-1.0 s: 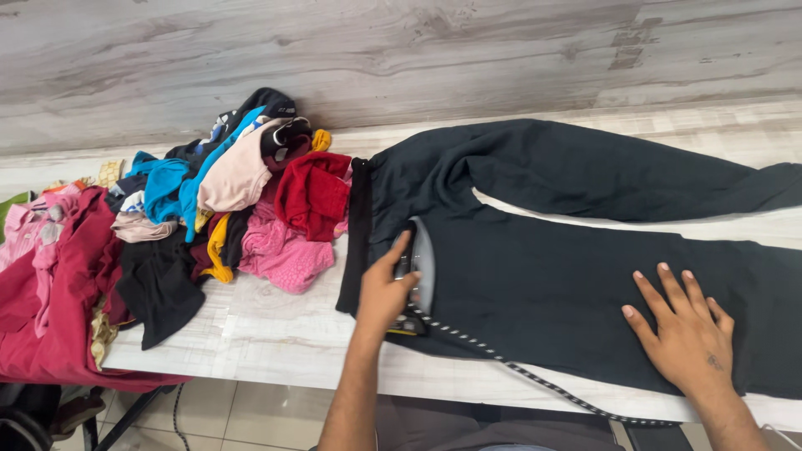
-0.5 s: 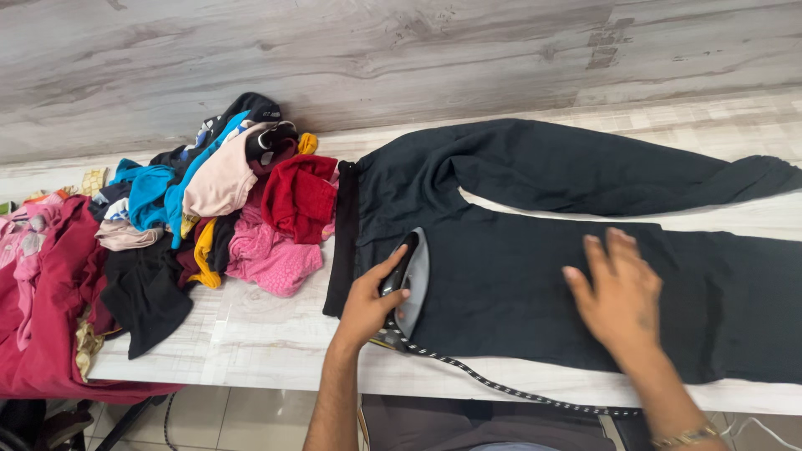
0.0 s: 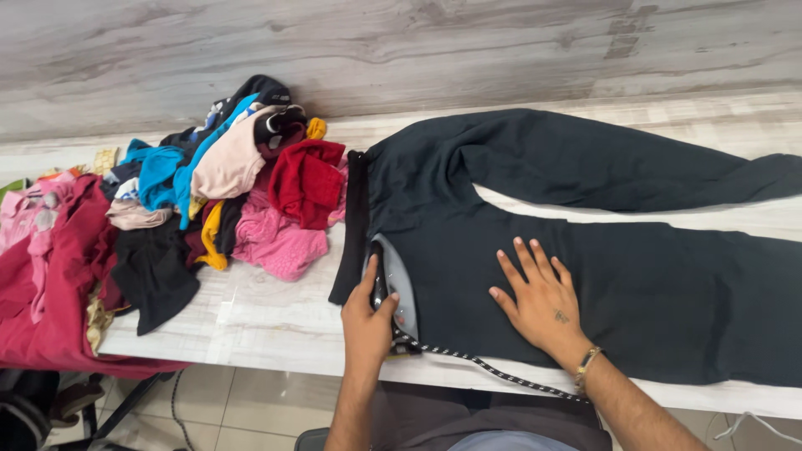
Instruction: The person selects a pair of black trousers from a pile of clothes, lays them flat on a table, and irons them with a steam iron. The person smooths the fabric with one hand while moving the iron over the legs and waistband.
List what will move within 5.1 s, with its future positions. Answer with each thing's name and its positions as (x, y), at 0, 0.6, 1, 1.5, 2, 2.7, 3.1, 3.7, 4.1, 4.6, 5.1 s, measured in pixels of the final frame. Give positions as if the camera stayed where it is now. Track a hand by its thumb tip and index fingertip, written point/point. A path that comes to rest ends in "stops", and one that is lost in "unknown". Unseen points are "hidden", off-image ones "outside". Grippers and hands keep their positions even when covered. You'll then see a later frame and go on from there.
steam iron: (392, 291) (455, 231) (417, 239) (429, 246) (446, 259) (428, 259) (512, 280) (499, 218) (379, 236) (454, 222) (467, 222)
black trousers: (566, 249) (566, 249) (566, 249) (566, 249) (582, 260) (564, 251) (570, 249) (557, 253) (539, 252) (539, 252) (563, 248)
left hand: (397, 299)/(379, 256) (462, 220)/(441, 184) (393, 230)/(364, 214) (396, 274)/(360, 247) (420, 259)/(396, 234) (395, 224)/(391, 206) (438, 238)/(440, 218) (477, 274)/(471, 249) (358, 260)/(338, 235) (414, 292)/(381, 261) (405, 249)/(403, 215)
right hand: (495, 292)/(503, 254) (503, 298)/(511, 259) (465, 247)/(476, 227) (424, 268)/(443, 208) (582, 234)/(605, 201) (420, 273)/(437, 220) (515, 289)/(534, 245) (502, 227)/(519, 169) (366, 239)/(368, 195) (445, 223)/(452, 180) (463, 222)/(475, 178)

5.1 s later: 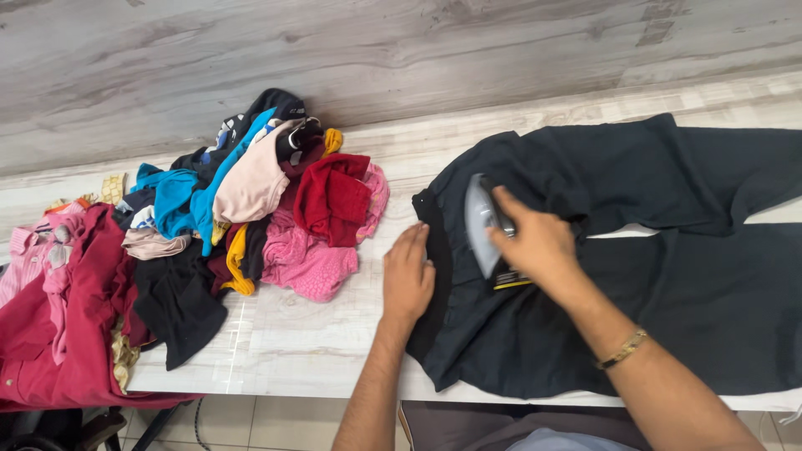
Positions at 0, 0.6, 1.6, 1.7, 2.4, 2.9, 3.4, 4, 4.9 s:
steam iron: (491, 229) (473, 215) (513, 217) (539, 208) (545, 208) (733, 177) (652, 189) (754, 179) outside
left hand: (427, 261)/(424, 226) (431, 235)/(417, 206) (478, 211)/(460, 181) (474, 214)/(456, 183) (473, 217)/(455, 184) (469, 214)/(451, 182) (606, 199)/(581, 165) (591, 201)/(569, 169) (596, 201)/(571, 166)
right hand: (489, 231)/(500, 184) (468, 218)/(470, 179) (517, 219)/(517, 176) (548, 207)/(552, 165) (559, 211)/(557, 167) (744, 170)/(783, 125) (676, 188)/(685, 141) (779, 183)/(795, 134) outside

